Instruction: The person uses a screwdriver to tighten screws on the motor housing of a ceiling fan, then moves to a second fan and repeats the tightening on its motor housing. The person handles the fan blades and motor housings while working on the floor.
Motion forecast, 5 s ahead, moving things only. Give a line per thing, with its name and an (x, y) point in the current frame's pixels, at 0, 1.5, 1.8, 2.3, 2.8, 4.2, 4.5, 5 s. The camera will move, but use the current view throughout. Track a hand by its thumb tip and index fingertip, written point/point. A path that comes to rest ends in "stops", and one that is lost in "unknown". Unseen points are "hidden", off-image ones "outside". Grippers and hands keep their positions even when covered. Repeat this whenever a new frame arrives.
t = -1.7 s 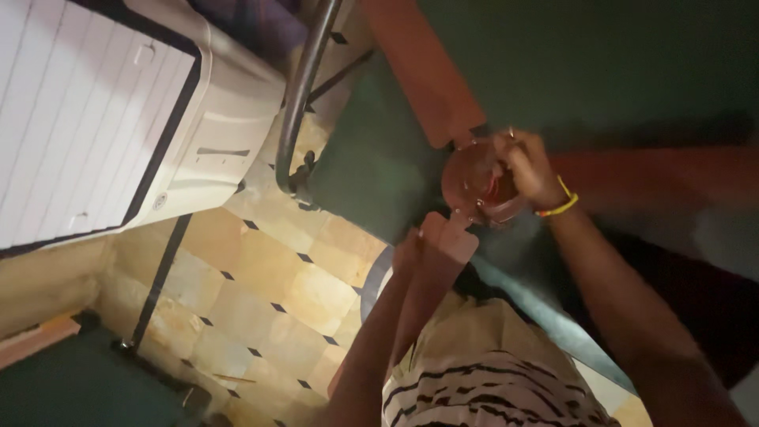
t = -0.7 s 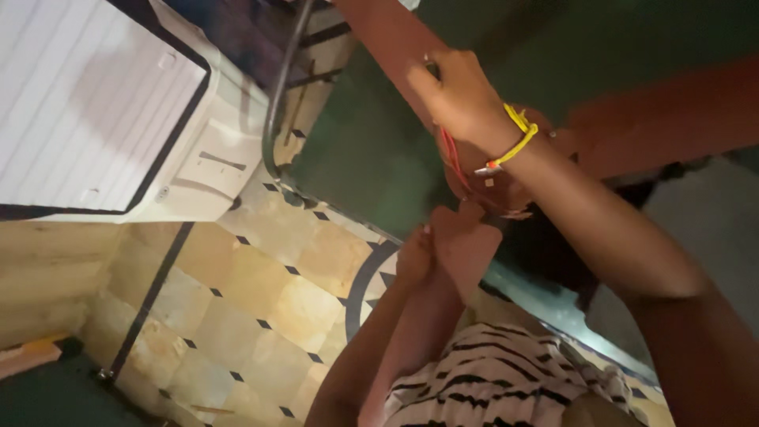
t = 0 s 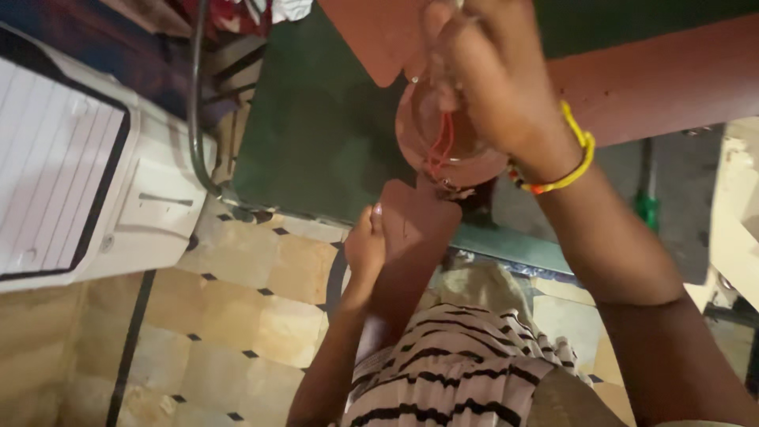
brown three-blade ceiling fan: (453, 133) (539, 116) (545, 120) (540, 110) (511, 153) (516, 163) (520, 163) (526, 158)
green-handled screwdriver: (646, 204) (646, 204) (599, 212) (745, 312) outside outside outside hidden
left hand: (379, 208)/(377, 210) (444, 182)/(430, 172) (475, 192)/(463, 163) (542, 215)/(546, 201) (552, 205)/(571, 178) (554, 215)/(577, 195) (557, 217)/(582, 195) (560, 213)/(586, 193)
right hand: (441, 22)/(440, 63) (613, 154)/(685, 137) (555, 234)/(573, 216) (687, 328)/(705, 317) outside outside outside outside

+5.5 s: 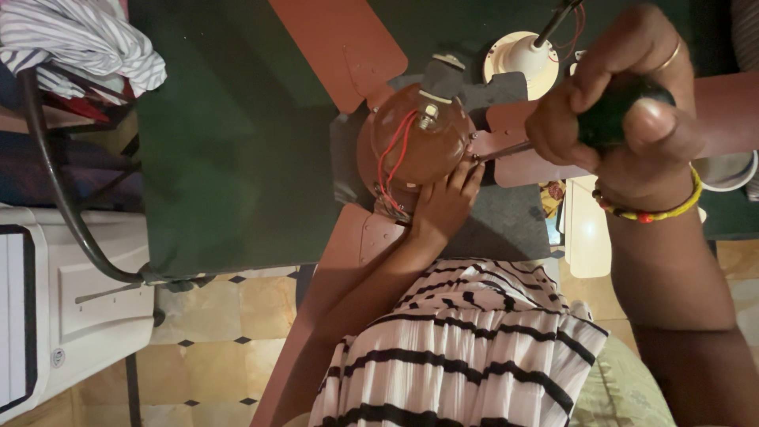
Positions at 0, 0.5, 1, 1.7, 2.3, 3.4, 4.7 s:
brown three-blade ceiling fan: (416, 148) (415, 148) (413, 156) (410, 162) (411, 160) (405, 152) (411, 162)
green-handled screwdriver: (557, 135) (556, 135) (530, 175) (571, 154) (570, 173) (612, 155) (579, 166)
small metal blade screw: (473, 158) (472, 156) (471, 166) hidden hidden (464, 158) (465, 177)
left hand: (471, 185)/(477, 162) (470, 187)/(477, 161) (461, 196)/(473, 171) (459, 199)/(475, 180) (454, 202)/(471, 178) (467, 170)/(460, 159) (476, 180)/(458, 157)
right hand: (654, 113)/(598, 97) (647, 114)/(599, 97) (613, 132)/(615, 117) (726, 134)/(653, 136) (708, 152)/(676, 134) outside/(691, 146) (680, 157)/(698, 131)

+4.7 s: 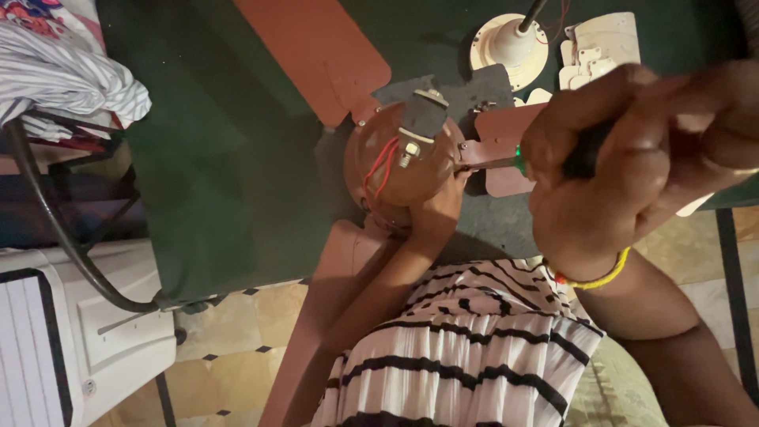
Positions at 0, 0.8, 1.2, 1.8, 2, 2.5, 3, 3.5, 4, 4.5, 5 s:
green-handled screwdriver: (528, 160) (536, 182) (553, 155) (537, 168) (549, 172) (573, 159) (574, 159) (562, 158) (562, 161) (560, 166) (553, 180)
left hand: (470, 170)/(449, 150) (457, 175)/(446, 162) (462, 175)/(445, 162) (470, 173)/(453, 146) (468, 174)/(456, 161) (464, 180)/(463, 167) (466, 177)/(458, 166) (469, 175)/(459, 166) (470, 176)/(460, 167) (472, 175)/(460, 161) (468, 182)/(460, 170)
right hand: (642, 135)/(655, 107) (676, 182)/(595, 207) (726, 135)/(630, 135) (672, 184)/(665, 133) (677, 204)/(674, 123) (758, 166)/(653, 173) (748, 155)/(646, 165) (738, 149)/(641, 157) (740, 154)/(637, 155) (731, 167)/(646, 138) (687, 218)/(692, 145)

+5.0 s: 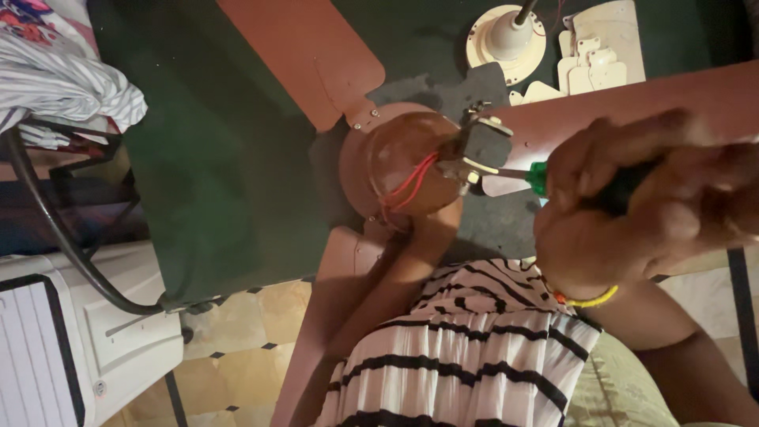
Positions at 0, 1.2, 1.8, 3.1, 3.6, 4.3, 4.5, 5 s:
brown three-blade ceiling fan: (401, 163) (393, 148) (392, 156) stops
green-handled screwdriver: (543, 178) (518, 164) (542, 123) (543, 131) (547, 148) (550, 156) (549, 156) (547, 165)
left hand: (464, 173)/(455, 161) (461, 159)/(466, 148) (459, 154)/(472, 150) (465, 152)/(474, 154) (461, 158)/(469, 153) (462, 159)/(471, 156) (463, 158)/(473, 156) (460, 154)/(457, 124)
right hand: (683, 216)/(689, 138) (547, 132)/(534, 136) (638, 20)/(623, 28) (646, 41)/(598, 59) (663, 74)/(610, 80) (670, 84)/(614, 92) (667, 87)/(611, 90) (680, 100)/(628, 101)

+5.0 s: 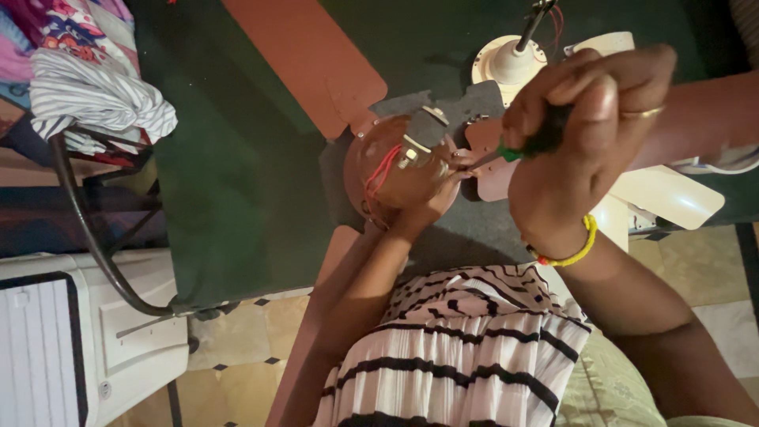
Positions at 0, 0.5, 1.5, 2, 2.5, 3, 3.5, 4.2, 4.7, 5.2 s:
green-handled screwdriver: (512, 148) (518, 165) (517, 116) (510, 111) (510, 126) (514, 130) (517, 113) (520, 101) (517, 105) (522, 100)
left hand: (461, 171)/(460, 144) (453, 176)/(457, 162) (453, 171)/(464, 168) (462, 166)/(461, 159) (461, 169)/(464, 162) (459, 179)/(465, 176) (466, 172)/(457, 165) (465, 166)/(463, 161) (459, 165)/(461, 159) (459, 168)/(465, 165)
right hand: (607, 90)/(579, 98) (588, 120)/(549, 158) (613, 23)/(549, 58) (605, 23)/(533, 63) (580, 73)/(519, 80) (578, 77)/(532, 86) (610, 30)/(563, 49) (577, 51)/(554, 53) (571, 47)/(553, 49) (570, 43)/(553, 36)

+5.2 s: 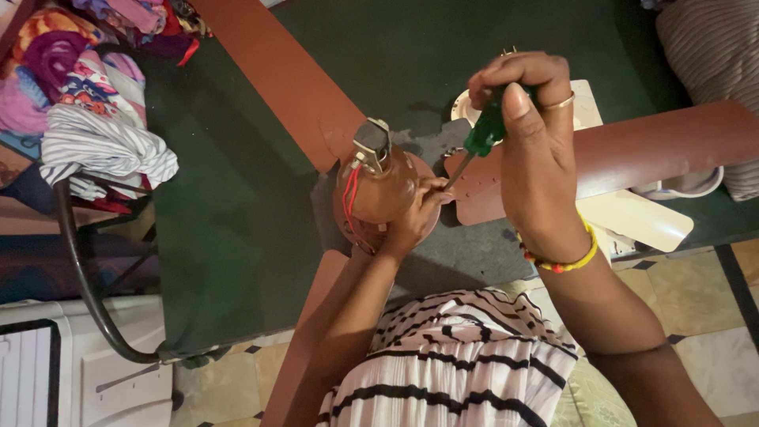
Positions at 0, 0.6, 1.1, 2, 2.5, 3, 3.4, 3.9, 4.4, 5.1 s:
brown three-blade ceiling fan: (384, 198) (385, 198) (383, 198) (381, 189) (379, 188) (365, 189) stops
green-handled screwdriver: (479, 141) (480, 145) (450, 156) (556, 214) (544, 221) (535, 217) (520, 224) (519, 223) (518, 222) (553, 234)
left hand: (442, 198)/(448, 195) (441, 202)/(450, 195) (453, 194)/(444, 193) (430, 213)/(444, 188) (435, 189)/(436, 177) (435, 187)/(439, 179) (448, 149)/(446, 144) (452, 142)/(450, 135) (441, 144)/(446, 144) (425, 188)/(428, 170)
right hand: (514, 95)/(500, 88) (534, 90)/(506, 99) (481, 123)/(462, 102) (674, 216)/(632, 187) (618, 225)/(600, 193) (600, 213)/(589, 189) (578, 215)/(566, 188) (572, 225)/(566, 191) (569, 224)/(562, 193) (675, 229)/(626, 216)

